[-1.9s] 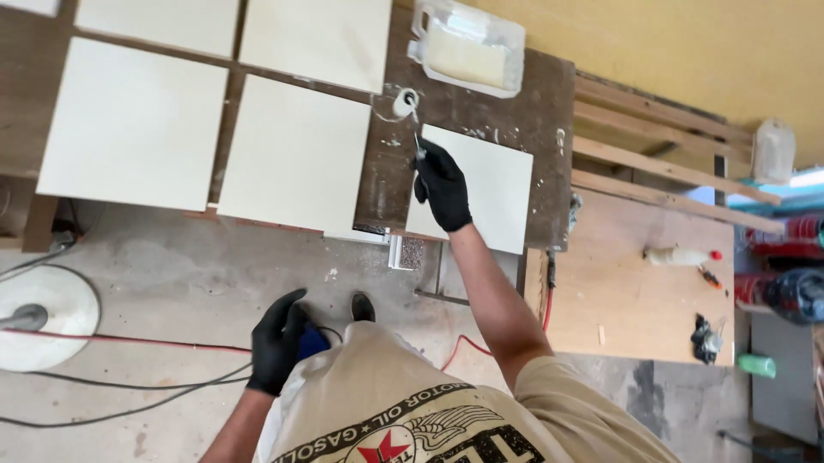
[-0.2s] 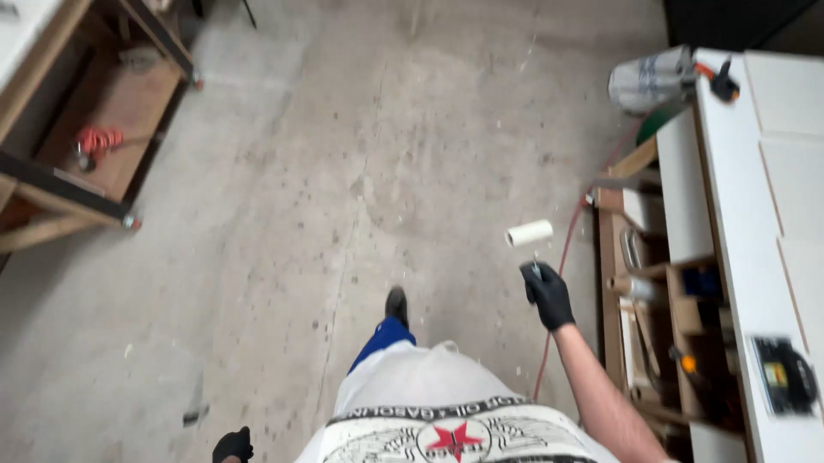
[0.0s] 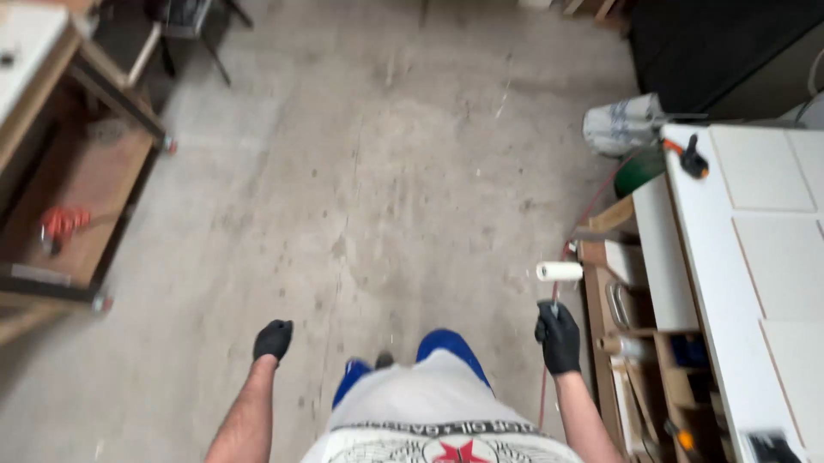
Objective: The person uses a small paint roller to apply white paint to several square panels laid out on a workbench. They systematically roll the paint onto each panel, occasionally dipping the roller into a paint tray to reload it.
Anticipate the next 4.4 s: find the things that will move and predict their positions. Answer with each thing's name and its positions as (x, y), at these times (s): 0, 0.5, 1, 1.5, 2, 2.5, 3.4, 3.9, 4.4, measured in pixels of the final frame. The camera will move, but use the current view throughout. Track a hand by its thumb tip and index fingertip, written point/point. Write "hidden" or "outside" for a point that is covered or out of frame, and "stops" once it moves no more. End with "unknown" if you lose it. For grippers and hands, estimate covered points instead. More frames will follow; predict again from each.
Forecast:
small white paint roller: (559, 273) (636, 154) (707, 152) (757, 138) (749, 109) (717, 106) (528, 323) outside outside
left hand: (292, 321)/(290, 329) (509, 90)/(502, 96) (686, 47)/(687, 48) outside outside outside (563, 265)/(557, 268) outside outside
right hand: (544, 311)/(541, 309) (605, 169)/(602, 168) (672, 139)/(674, 139) (725, 121)/(727, 122) (722, 94)/(728, 96) (698, 89)/(704, 94) (532, 287)/(535, 293) outside outside

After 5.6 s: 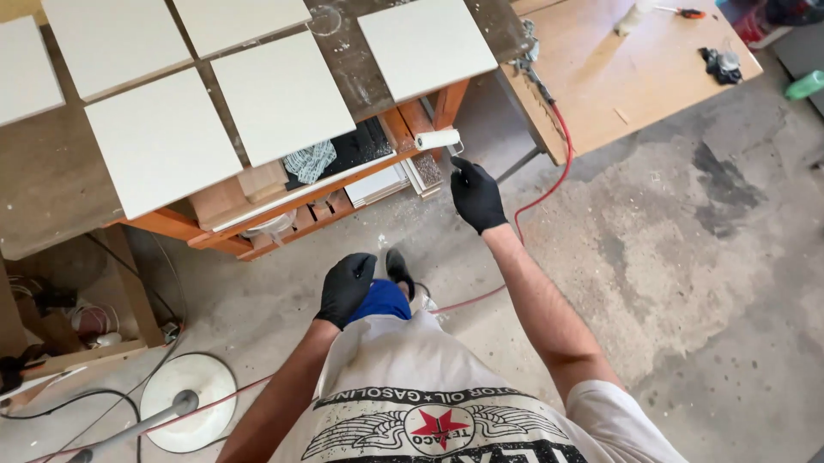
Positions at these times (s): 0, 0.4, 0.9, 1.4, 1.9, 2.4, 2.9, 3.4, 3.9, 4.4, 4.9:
small white paint roller: (438, 140) (416, 93) (375, 40) (419, 105) (391, 26) (437, 91) (413, 29) (456, 82) (426, 22) (464, 78) (429, 18)
left hand: (371, 252)/(371, 256) (369, 136)/(370, 139) (350, 81)/(340, 79) (350, 53)/(343, 52) (351, 56)/(341, 53) (354, 58)/(343, 54) (353, 57)/(342, 53) (353, 61)/(342, 56) (352, 59)/(341, 55) stops
right hand: (453, 172)/(450, 158) (432, 126)/(426, 110) (399, 74)/(397, 77) (439, 139)/(432, 124) (412, 64)/(405, 57) (454, 120)/(449, 103) (435, 55)/(431, 56) (473, 111)/(467, 94) (449, 48)/(446, 48) (481, 107)/(475, 91) (453, 45)/(450, 45)

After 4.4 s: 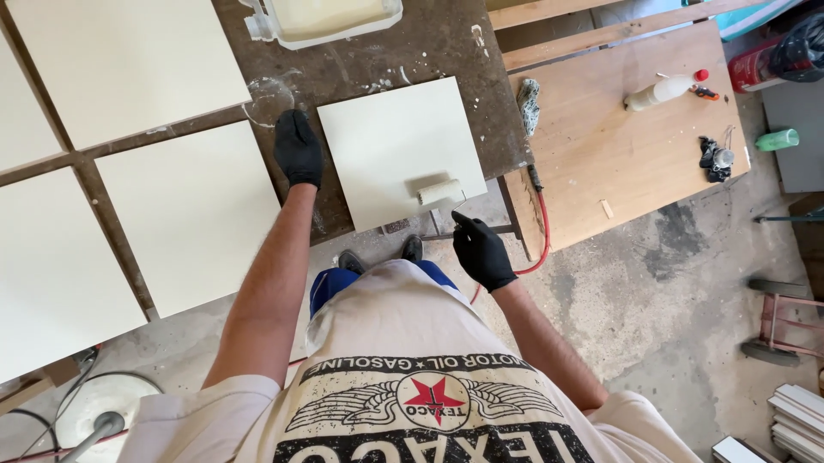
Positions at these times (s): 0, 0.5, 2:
small white paint roller: (440, 193) (410, 84) (466, 186)
right hand: (454, 234)/(451, 214) (435, 125)/(431, 123) (480, 220)/(475, 202)

